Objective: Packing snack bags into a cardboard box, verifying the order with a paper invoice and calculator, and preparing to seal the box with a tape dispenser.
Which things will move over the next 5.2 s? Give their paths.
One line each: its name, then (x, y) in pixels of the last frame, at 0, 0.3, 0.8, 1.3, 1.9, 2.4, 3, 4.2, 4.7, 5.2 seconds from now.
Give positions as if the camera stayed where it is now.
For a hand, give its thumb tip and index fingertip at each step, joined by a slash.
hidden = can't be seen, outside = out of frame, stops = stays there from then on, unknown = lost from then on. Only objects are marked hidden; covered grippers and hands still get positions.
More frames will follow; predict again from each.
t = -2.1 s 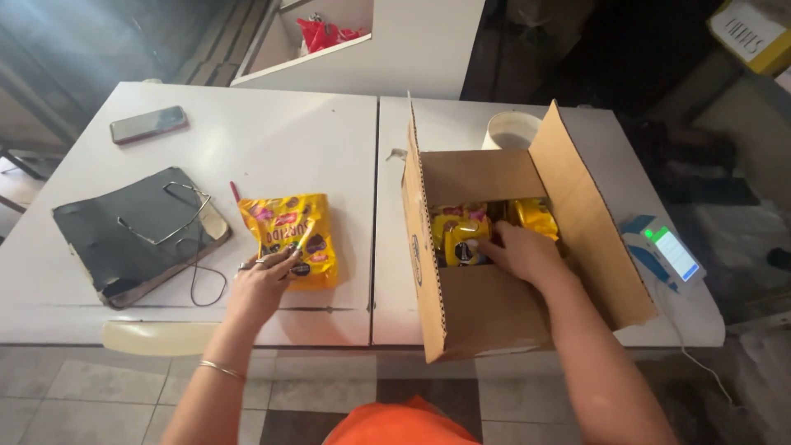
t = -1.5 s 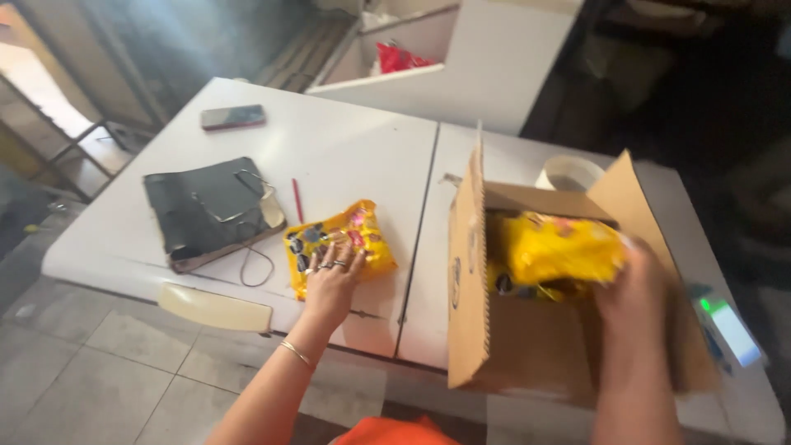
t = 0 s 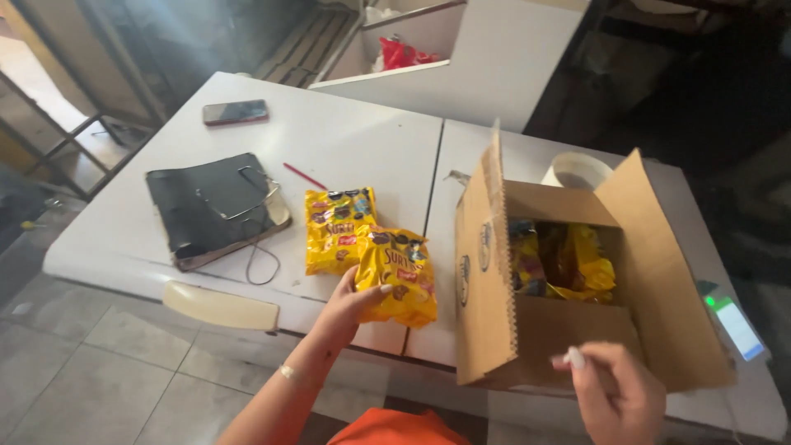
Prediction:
yellow snack bag: (398, 274) (418, 226) (433, 229) stops
yellow snack bag: (528, 257) (528, 257) (545, 260) (612, 261) (391, 306) (341, 291) (349, 241) (347, 260) stops
yellow snack bag: hidden hidden hidden hidden hidden (527, 262) (527, 262) (639, 282) (377, 219) (354, 197)
left hand: (389, 285)/(381, 265) (413, 236)/(388, 215) (420, 307)/(422, 291) (479, 388)/(437, 267) (346, 324)/(357, 301) (311, 275)/(315, 268) (332, 249)/(318, 224) (420, 384)/(435, 338) (358, 239)/(351, 222) (362, 221)/(330, 206)
right hand: (578, 355)/(568, 357) (544, 287)/(541, 275) (546, 248)/(554, 238) (724, 209)/(735, 200) (449, 224)/(451, 196) (574, 304)/(571, 293) (526, 289)/(543, 285) (650, 353)/(697, 321) (560, 298)/(558, 276) (576, 265)/(585, 264)

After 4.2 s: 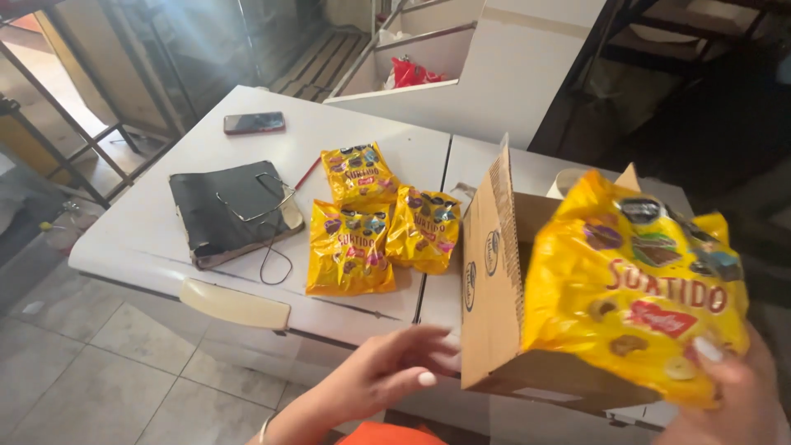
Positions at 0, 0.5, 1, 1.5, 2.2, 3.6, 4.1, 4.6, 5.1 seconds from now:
yellow snack bag: (637, 287) (397, 225) (380, 205) (368, 207) stops
yellow snack bag: (593, 273) (593, 273) (589, 264) (584, 255) (573, 320) (429, 181) stops
cardboard box: (544, 290) (544, 290) (544, 290) (544, 290) (544, 290) (577, 291) (547, 291) (533, 302) (544, 301)
left hand: (430, 377)/(444, 335) (372, 241)/(364, 226) (373, 228)/(343, 213) (378, 316)/(381, 307) (470, 444)/(499, 374) (531, 293)/(549, 260) (492, 408)/(494, 343) (490, 420)/(490, 378) (488, 377)/(490, 365)
right hand: (647, 355)/(691, 325) (562, 302)/(560, 283) (577, 277)/(586, 277) (611, 234)/(612, 249) (707, 294)/(708, 303) (572, 305)/(576, 292) outside/(567, 438) (535, 393)/(538, 378) (536, 335)/(548, 308)

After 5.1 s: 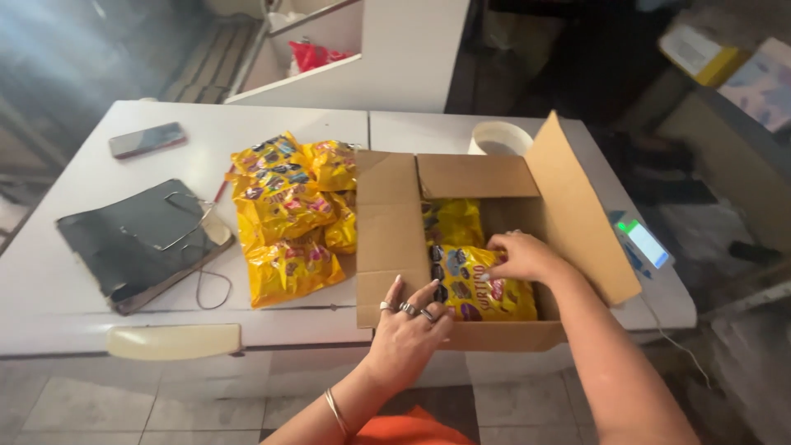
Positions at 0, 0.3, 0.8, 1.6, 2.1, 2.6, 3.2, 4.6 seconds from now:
yellow snack bag: (482, 283) (489, 281) (448, 198) (308, 187) (283, 196) stops
yellow snack bag: hidden hidden (484, 292) (484, 292) (483, 285) (479, 257) (396, 197) (323, 174)
yellow snack bag: (452, 222) (452, 222) (452, 222) (452, 222) (452, 222) (452, 222) hidden (514, 234)
cardboard box: (482, 247) (490, 253) (503, 257) (503, 257) (503, 257) (494, 245) stops
left hand: (448, 330)/(446, 319) (451, 346)/(446, 313) (446, 287)/(405, 226) (288, 179)/(271, 187) (469, 310)/(477, 283) (424, 308)/(408, 253) (333, 205)/(336, 192) (460, 387)/(436, 265)
right hand: (483, 280)/(489, 253) (502, 254)/(506, 255) (529, 199)/(534, 197) (458, 249)/(462, 240) (469, 269)/(462, 263) (489, 241)/(478, 236) (532, 195)/(533, 178) (567, 202)/(559, 212)

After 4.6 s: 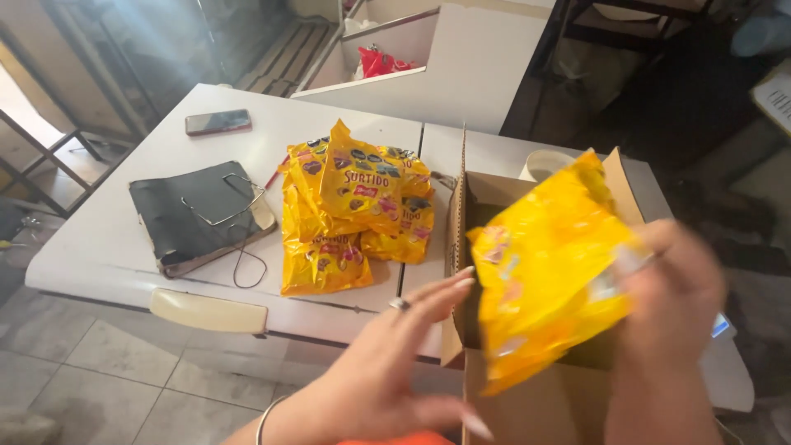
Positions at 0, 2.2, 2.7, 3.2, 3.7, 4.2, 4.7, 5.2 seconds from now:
yellow snack bag: (554, 272) (416, 282) (410, 279) stops
left hand: (470, 422)/(466, 289) (405, 332)/(385, 311) (323, 397)/(320, 394) (160, 444)/(171, 438) (79, 393)/(90, 392) (61, 313)/(73, 314) outside (16, 280)/(32, 280)

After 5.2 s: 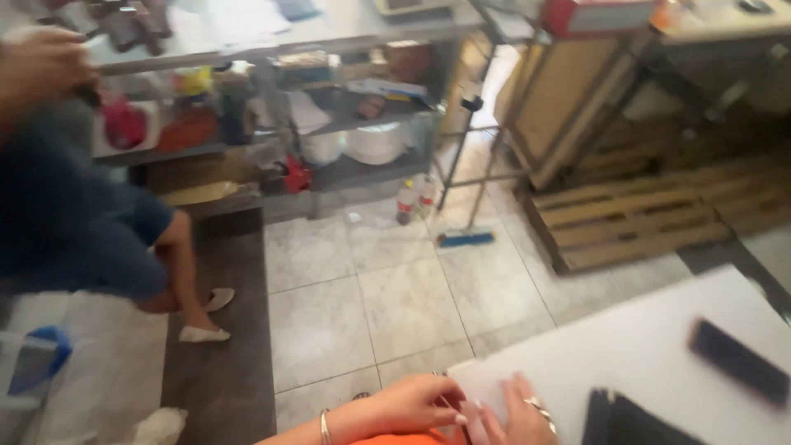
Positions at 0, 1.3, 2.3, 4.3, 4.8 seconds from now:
left hand: (461, 420)/(460, 406) outside outside/(607, 407) unknown
right hand: (483, 409)/(505, 379) outside outside unknown

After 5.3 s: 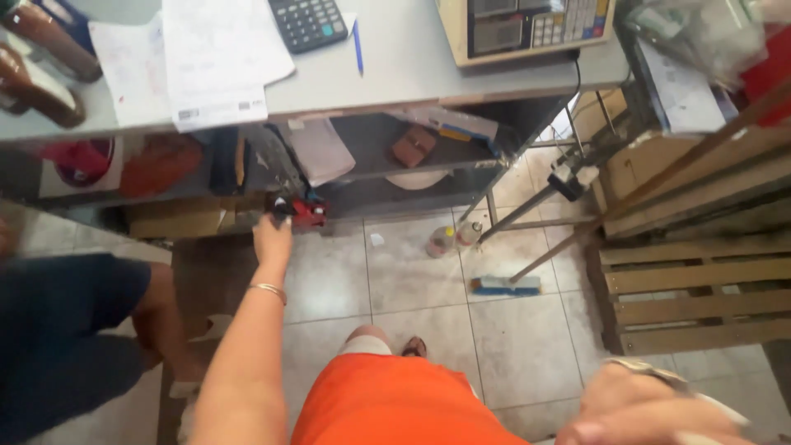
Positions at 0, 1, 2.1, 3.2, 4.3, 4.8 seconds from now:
keys with blue tag: hidden hidden (290, 216) (373, 62) stops
red price label gun: (307, 211) (307, 211) (307, 211) (307, 211) (314, 228) (316, 242)
left hand: (290, 217)/(273, 213) (294, 189)/(289, 184) (285, 206)/(280, 202) (376, 184)/(372, 193) (286, 204)/(288, 210) (285, 204)/(288, 216)

